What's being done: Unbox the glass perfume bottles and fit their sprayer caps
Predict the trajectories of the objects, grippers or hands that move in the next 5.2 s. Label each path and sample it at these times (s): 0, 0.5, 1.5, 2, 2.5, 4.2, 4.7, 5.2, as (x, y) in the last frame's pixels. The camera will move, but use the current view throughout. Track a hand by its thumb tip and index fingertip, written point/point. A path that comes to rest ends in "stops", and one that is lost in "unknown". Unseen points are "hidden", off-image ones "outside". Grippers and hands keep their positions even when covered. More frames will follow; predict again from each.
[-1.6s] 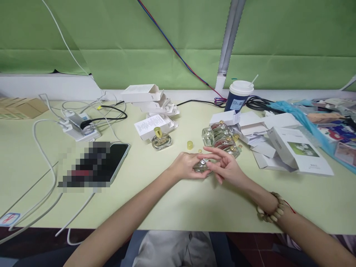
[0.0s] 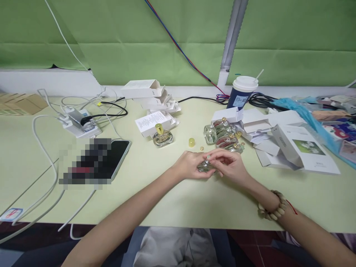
oval glass perfume bottle: (204, 166) (204, 165) (190, 161) (190, 161) (190, 161) (190, 161) (190, 161) (186, 164)
silver cylindrical cap: hidden hidden hidden hidden hidden (246, 120) (184, 152) (182, 158)
left hand: (212, 169)/(212, 161) (210, 168)/(207, 163) (185, 135)/(196, 144) (185, 135)/(192, 148) (183, 138)/(191, 147) (187, 168)/(181, 145) (190, 167)/(189, 159) (183, 172)/(184, 164)
right hand: (211, 162)/(208, 162) (210, 163)/(205, 158) (203, 171)/(198, 153) (246, 130)/(239, 130) (235, 129)/(233, 125) (250, 124)/(251, 118) (189, 155)/(186, 145) (185, 162)/(184, 154)

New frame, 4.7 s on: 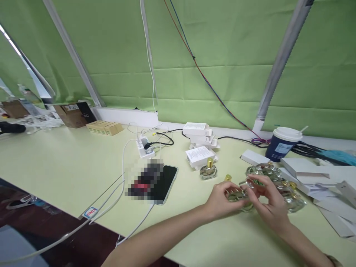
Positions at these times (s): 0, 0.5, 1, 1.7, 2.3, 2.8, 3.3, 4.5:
silver cylindrical cap: (245, 184) (241, 189) (241, 188) (242, 188) (248, 181) (245, 192) (243, 195) (244, 197)
left hand: (249, 202)/(243, 193) (241, 206)/(239, 197) (244, 211)/(238, 199) (245, 206)/(238, 198) (247, 206)/(237, 194) (254, 217)/(250, 201) (254, 218)/(248, 204) (254, 219)/(254, 205)
right hand: (249, 188)/(248, 177) (245, 194)/(243, 186) (245, 194)/(242, 185) (248, 192)/(244, 182) (254, 185)/(250, 175) (250, 194)/(246, 188) (250, 197)/(245, 196) (245, 199)/(246, 199)

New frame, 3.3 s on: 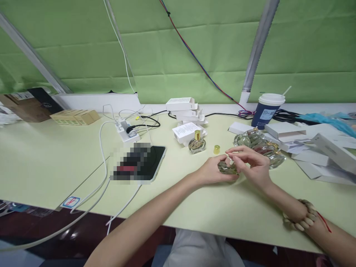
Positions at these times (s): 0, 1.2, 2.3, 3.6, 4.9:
oval glass perfume bottle: (227, 168) (226, 168) (204, 146) (197, 143) (197, 143)
oval glass perfume bottle: (241, 141) (241, 141) (241, 141) (241, 142) (228, 145)
silver cylindrical cap: (228, 160) (230, 161) hidden (199, 137) (199, 137)
left hand: (239, 178)/(234, 168) (239, 179)/(239, 167) (213, 148)/(202, 129) (225, 165)/(227, 153) (221, 162)/(216, 147)
right hand: (234, 159)/(229, 159) (230, 163)/(230, 162) (223, 169)/(215, 153) (231, 157)/(232, 142) (229, 156)/(225, 151)

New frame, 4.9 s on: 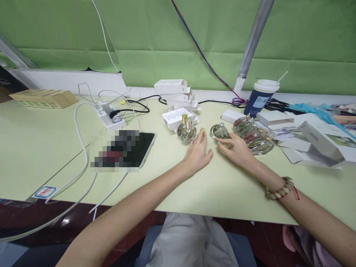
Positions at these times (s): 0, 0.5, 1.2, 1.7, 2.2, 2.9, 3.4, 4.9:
oval glass perfume bottle: (219, 133) (212, 141) (215, 141) (218, 139) (224, 138) stops
gold cylindrical cap: (204, 133) (207, 134) (212, 134) stops
bunch of glass perfume bottles: (254, 136) (254, 136) (254, 136) (254, 136) (254, 136) (254, 136) (249, 129) (242, 131)
left hand: (211, 150)/(207, 135) (214, 149)/(210, 135) (215, 140)/(207, 139) (214, 139)/(206, 140) (198, 124)/(205, 135) (201, 123)/(203, 134) stops
right hand: (219, 144)/(215, 139) (219, 149)/(230, 158) (256, 116)/(246, 122) (269, 127)/(260, 125) (269, 127)/(259, 126) (267, 121)/(257, 118) (249, 129)/(257, 111) (271, 121)/(259, 118)

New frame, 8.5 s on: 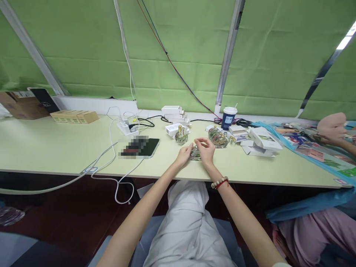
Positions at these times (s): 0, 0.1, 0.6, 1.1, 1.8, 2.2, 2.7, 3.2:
right hand: (197, 140)/(197, 140) (196, 141)/(197, 142) (196, 148)/(197, 144) stops

